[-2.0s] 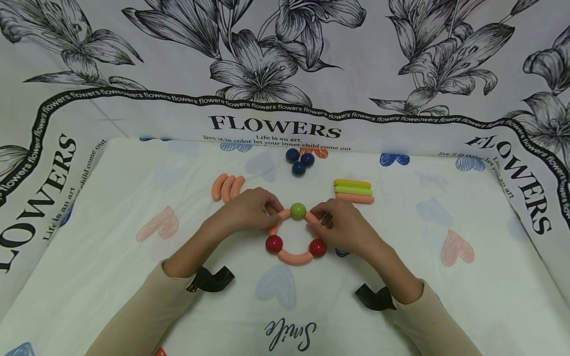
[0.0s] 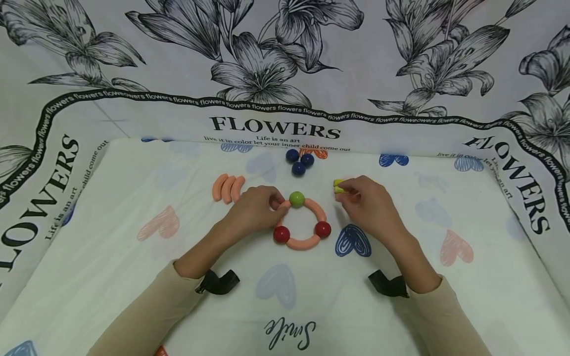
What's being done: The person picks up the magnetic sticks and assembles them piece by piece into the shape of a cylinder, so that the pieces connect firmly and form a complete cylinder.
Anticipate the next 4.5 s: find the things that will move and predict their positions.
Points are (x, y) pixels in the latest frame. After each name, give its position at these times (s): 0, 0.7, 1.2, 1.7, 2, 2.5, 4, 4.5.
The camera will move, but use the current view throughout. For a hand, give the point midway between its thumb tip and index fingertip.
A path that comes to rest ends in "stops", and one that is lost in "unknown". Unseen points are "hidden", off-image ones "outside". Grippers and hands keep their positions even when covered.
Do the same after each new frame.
straight pink magnetic stick: (352, 199) (350, 200) (350, 206) (325, 180) (313, 179) (305, 182) stops
right hand: (332, 194) (341, 201) (336, 206) (317, 178) (307, 178) (298, 179) (315, 179) (331, 186)

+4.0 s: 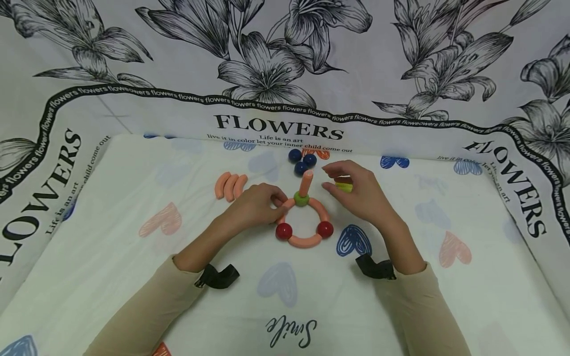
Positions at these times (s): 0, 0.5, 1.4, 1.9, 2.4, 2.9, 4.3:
straight lime green magnetic stick: (346, 188) (346, 188) (350, 197) (342, 189) (319, 198) (290, 213) (285, 219)
left hand: (282, 208) (281, 208) (281, 208) (281, 208) (280, 208) (282, 206) (281, 237)
right hand: (319, 179) (333, 186) (342, 197) (334, 192) (315, 199) (283, 217) (329, 191)

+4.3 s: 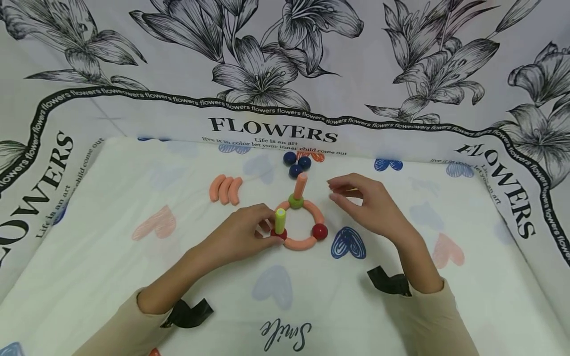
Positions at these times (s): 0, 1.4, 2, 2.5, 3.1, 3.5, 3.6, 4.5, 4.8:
straight yellow magnetic stick: hidden (338, 185) (332, 213) (327, 218) (326, 219) stops
right hand: (324, 193) (333, 190) (328, 214) (321, 222) (316, 228) (332, 200) (331, 181) (296, 168) (298, 168)

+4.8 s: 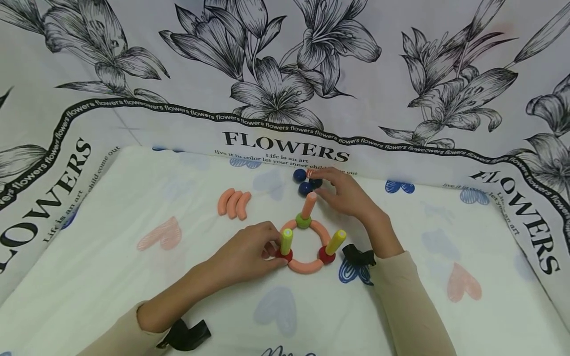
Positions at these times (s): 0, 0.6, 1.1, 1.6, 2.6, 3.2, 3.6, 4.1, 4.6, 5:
dark blue magnetic ball: (315, 182) (323, 180) (334, 169) (318, 186) stops
dark blue magnetic ball: (305, 189) (305, 189) (305, 189) (305, 189) (305, 189) (305, 189) (305, 189) (305, 192) (327, 184) (357, 171)
right hand: (308, 184) (314, 182) (327, 174) (309, 191) (314, 181) (319, 172) (303, 186) (301, 193) (319, 188) (349, 174)

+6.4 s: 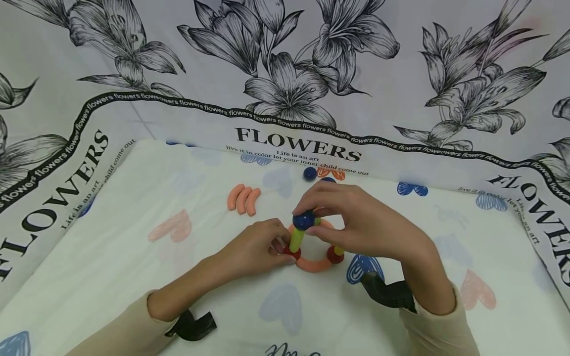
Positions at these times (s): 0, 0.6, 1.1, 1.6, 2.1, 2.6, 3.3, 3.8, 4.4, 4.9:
curved pink magnetic stick: (251, 202) (251, 202) (251, 202) (251, 202) (251, 202) (251, 202) (251, 202) (259, 194) (269, 201) (281, 189)
left hand: (287, 257) (289, 257) (286, 257) (287, 257) (287, 257) (289, 257) (261, 215) (251, 201) (258, 204) (283, 187)
right hand: (297, 229) (293, 232) (297, 228) (326, 206) (353, 229) (329, 256) stops

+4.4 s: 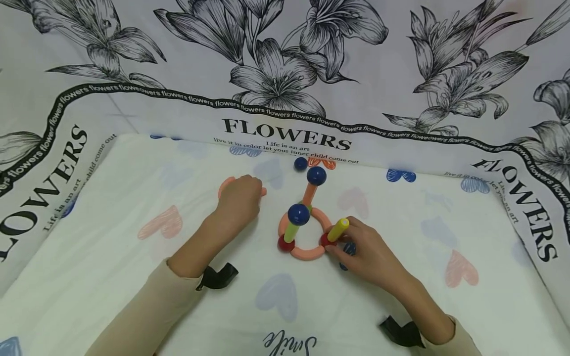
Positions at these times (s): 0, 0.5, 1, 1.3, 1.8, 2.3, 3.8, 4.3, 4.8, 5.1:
curved pink magnetic stick: (260, 194) (272, 182) (283, 173) (289, 178) (294, 183) (295, 185) (291, 187) stops
left hand: (249, 197) (274, 179) (285, 169) (289, 173) (293, 179) (295, 180) (290, 188) (284, 182) (295, 207) (294, 208)

